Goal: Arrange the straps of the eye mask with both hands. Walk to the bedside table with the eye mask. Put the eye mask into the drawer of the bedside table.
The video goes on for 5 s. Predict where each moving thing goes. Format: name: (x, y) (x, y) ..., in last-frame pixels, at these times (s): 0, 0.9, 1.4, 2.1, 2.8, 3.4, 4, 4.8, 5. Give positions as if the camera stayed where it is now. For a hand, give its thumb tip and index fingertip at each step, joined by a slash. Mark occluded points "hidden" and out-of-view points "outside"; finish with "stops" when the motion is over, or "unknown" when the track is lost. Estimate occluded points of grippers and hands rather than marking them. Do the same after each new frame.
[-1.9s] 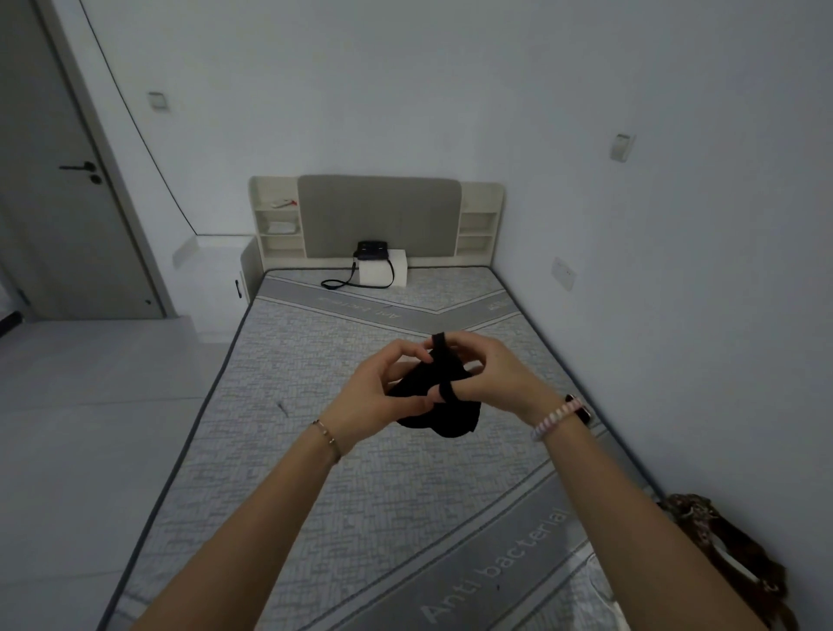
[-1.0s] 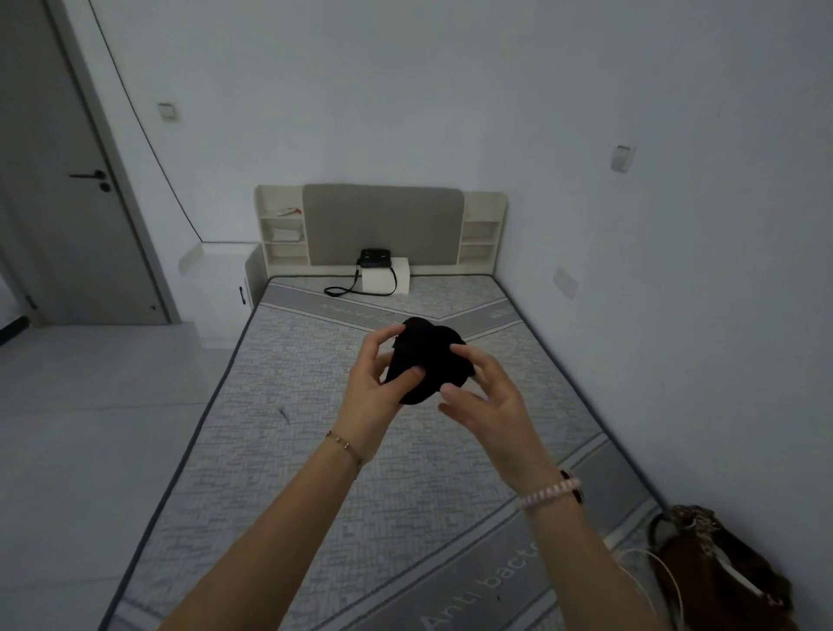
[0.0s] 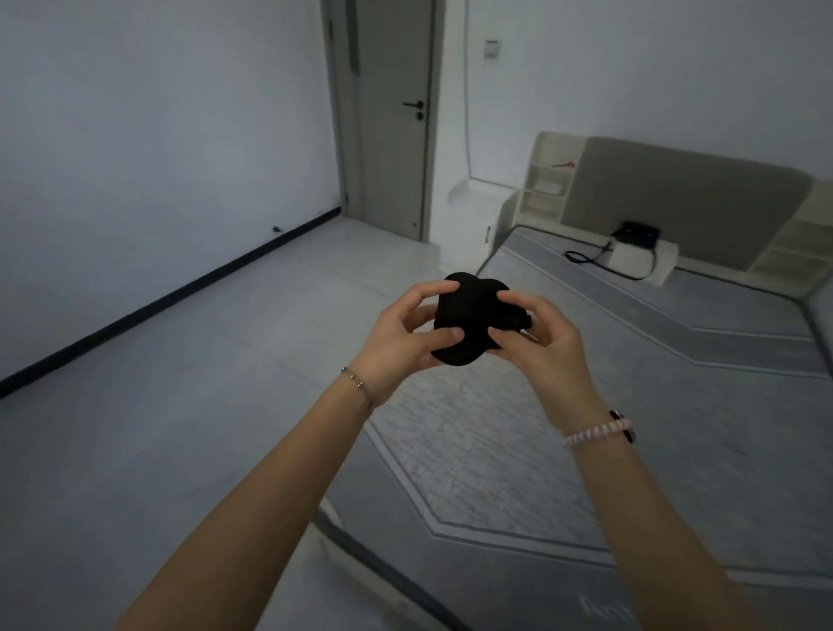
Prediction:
black eye mask: (474, 316) (115, 221) (212, 146) (369, 123) (454, 106) (512, 124) (537, 159) (535, 177) (534, 179)
left hand: (458, 338)/(458, 294) (101, 236)/(99, 201) (203, 155)/(204, 130) (362, 127)/(368, 113) (447, 111)/(454, 100) (505, 129)/(512, 118) (528, 158)/(530, 162) (528, 179)/(528, 184) (526, 182)/(526, 182)
right hand: (493, 331)/(497, 300) (137, 232)/(139, 209) (222, 154)/(228, 140) (372, 129)/(379, 120) (455, 111)/(460, 104) (512, 127)/(518, 122) (538, 161)/(543, 158) (535, 180)/(540, 176) (534, 182)/(540, 178)

